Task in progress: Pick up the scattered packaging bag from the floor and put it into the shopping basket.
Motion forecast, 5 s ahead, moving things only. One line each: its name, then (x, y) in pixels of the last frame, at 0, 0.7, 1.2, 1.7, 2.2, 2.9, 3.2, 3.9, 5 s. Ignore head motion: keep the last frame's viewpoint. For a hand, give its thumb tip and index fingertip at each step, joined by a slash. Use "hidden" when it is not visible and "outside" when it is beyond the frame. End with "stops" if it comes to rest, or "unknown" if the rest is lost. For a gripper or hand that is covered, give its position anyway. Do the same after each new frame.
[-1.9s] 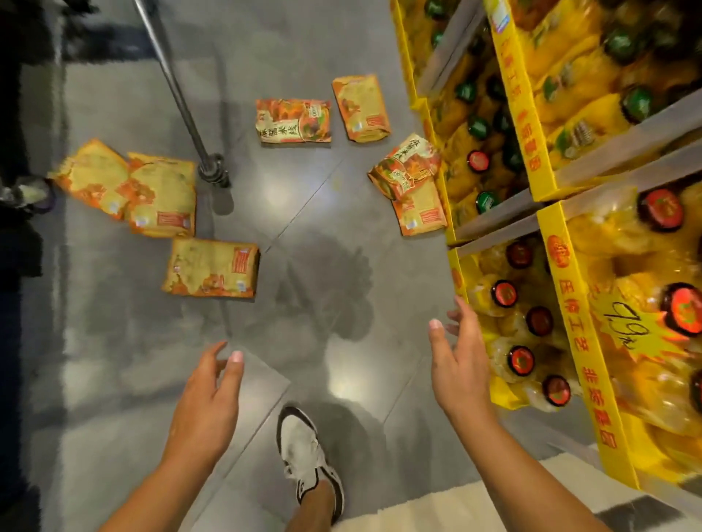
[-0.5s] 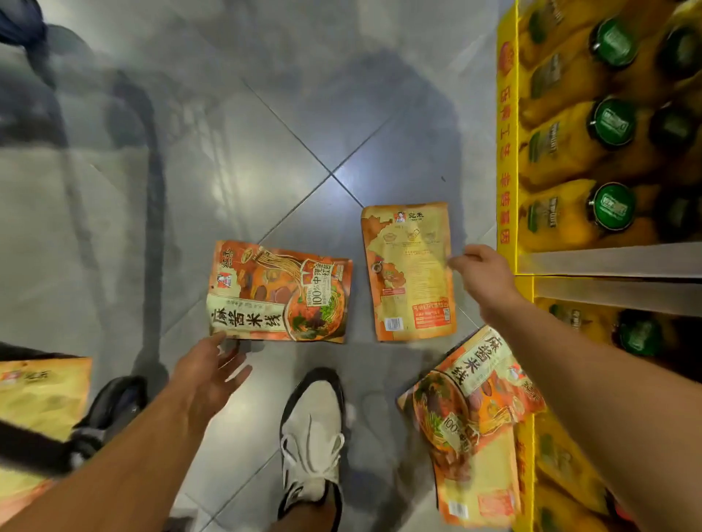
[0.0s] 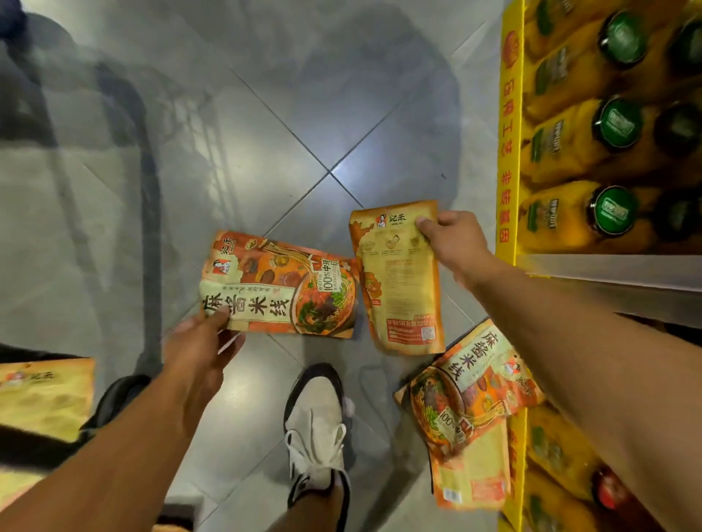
orange and yellow rice noodle bag: (280, 286) outside hidden hidden hidden hidden hidden hidden hidden
orange and yellow rice noodle bag: (397, 277) outside hidden hidden hidden hidden hidden hidden hidden
left hand: (227, 312)/(229, 308) outside unknown
right hand: (419, 220)/(417, 235) outside unknown

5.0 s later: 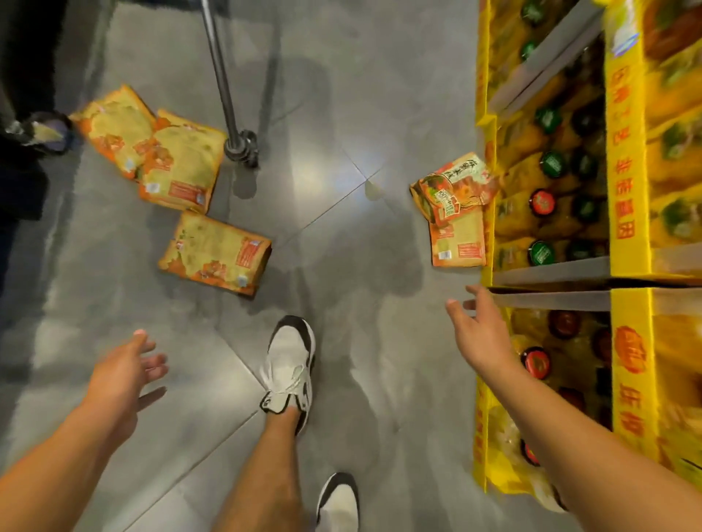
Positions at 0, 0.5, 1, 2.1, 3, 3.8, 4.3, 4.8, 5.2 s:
orange and yellow rice noodle bag: (216, 253) (216, 253) (216, 253) hidden (194, 299) outside hidden outside outside
orange and yellow rice noodle bag: (454, 188) (454, 188) hidden hidden (368, 312) outside hidden outside outside

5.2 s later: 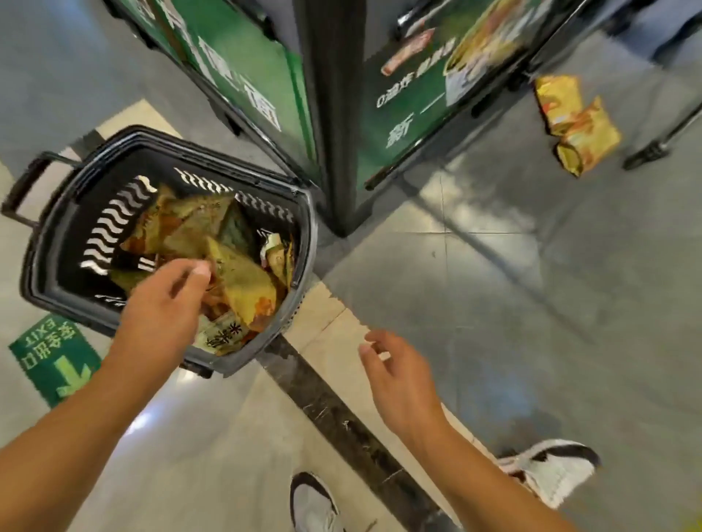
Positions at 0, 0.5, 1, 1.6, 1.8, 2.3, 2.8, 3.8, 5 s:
orange and yellow rice noodle bag: (558, 102) (558, 102) (558, 102) (558, 102) (558, 102) (561, 96) (579, 113) outside (142, 243)
orange and yellow rice noodle bag: (588, 137) (588, 137) (588, 137) (588, 137) (588, 137) (596, 138) (625, 158) outside (193, 219)
left hand: (202, 264)/(216, 270) (607, 227)/(583, 235) outside/(677, 151) (578, 113)/(568, 121) (561, 113)/(553, 116) (558, 130)/(567, 129) (576, 135)/(585, 132) outside (161, 321)/(170, 323)
right hand: (364, 342)/(363, 332) outside outside (653, 173)/(642, 183) (620, 163)/(614, 168) (578, 162)/(580, 162) (618, 182)/(629, 180) outside (257, 274)/(257, 281)

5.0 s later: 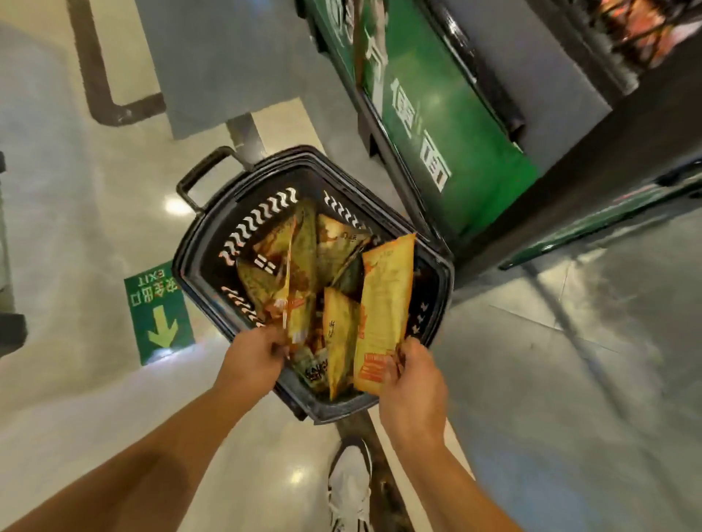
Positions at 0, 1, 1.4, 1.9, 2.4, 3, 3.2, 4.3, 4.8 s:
orange and yellow rice noodle bag: (296, 280) (525, 343) hidden hidden hidden hidden hidden hidden hidden
orange and yellow rice noodle bag: (384, 313) (322, 339) stops
left hand: (280, 350)/(287, 354) outside/(682, 439) outside outside outside outside outside unknown
right hand: (392, 351)/(391, 360) outside outside outside outside outside outside unknown

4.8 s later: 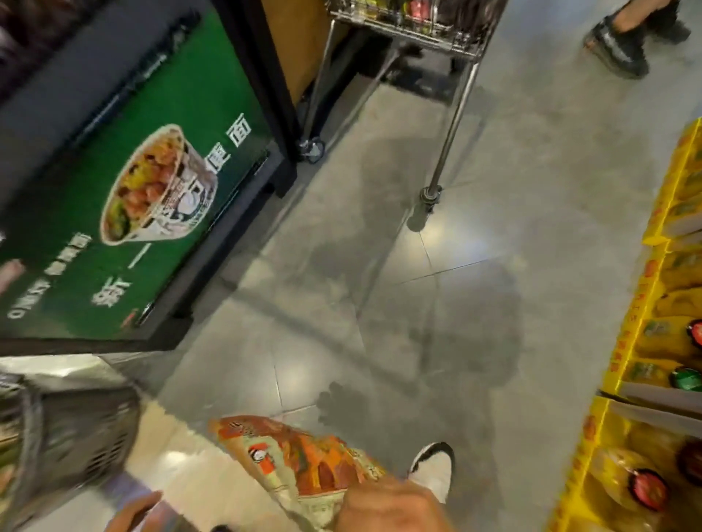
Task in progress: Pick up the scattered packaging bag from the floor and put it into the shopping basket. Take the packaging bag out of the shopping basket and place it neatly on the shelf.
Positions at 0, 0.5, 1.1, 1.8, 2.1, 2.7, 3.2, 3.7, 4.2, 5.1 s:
black plastic shopping basket: (60, 448) (60, 448) (60, 448) (60, 448) outside outside outside hidden hidden hidden

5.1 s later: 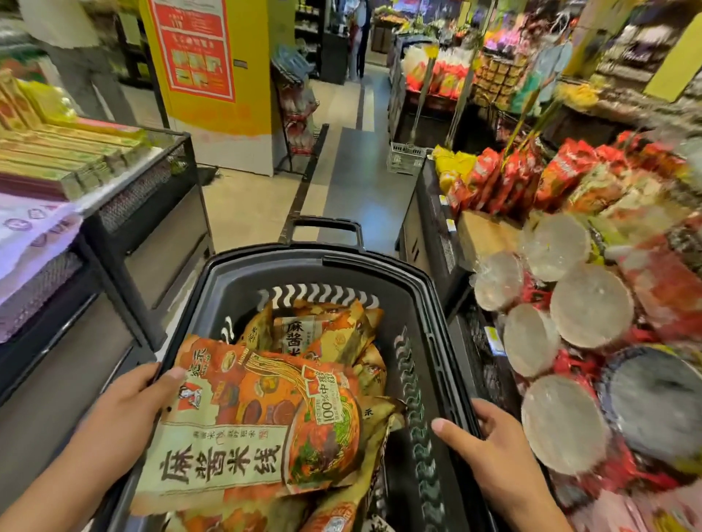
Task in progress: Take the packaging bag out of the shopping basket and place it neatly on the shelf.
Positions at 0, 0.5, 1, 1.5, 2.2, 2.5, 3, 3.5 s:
orange and yellow rice noodle bag: (252, 426) (287, 230) (331, 168) (345, 156) (346, 206) (347, 220) stops
black plastic shopping basket: (302, 422) (314, 230) (351, 173) (359, 156) (356, 206) (357, 218) stops
left hand: (182, 357)/(178, 374) (254, 190)/(259, 203) (311, 139)/(313, 150) (327, 137)/(329, 142) (332, 198)/(331, 203) (335, 213)/(332, 217) (338, 222)/(334, 222) (338, 215)/(334, 213)
right hand: (427, 419)/(459, 392) (388, 233)/(391, 230) (399, 171)/(417, 178) (393, 150)/(407, 165) (380, 211)/(389, 215) (379, 225)/(386, 228) (380, 230)/(387, 233) (369, 219)/(370, 215)

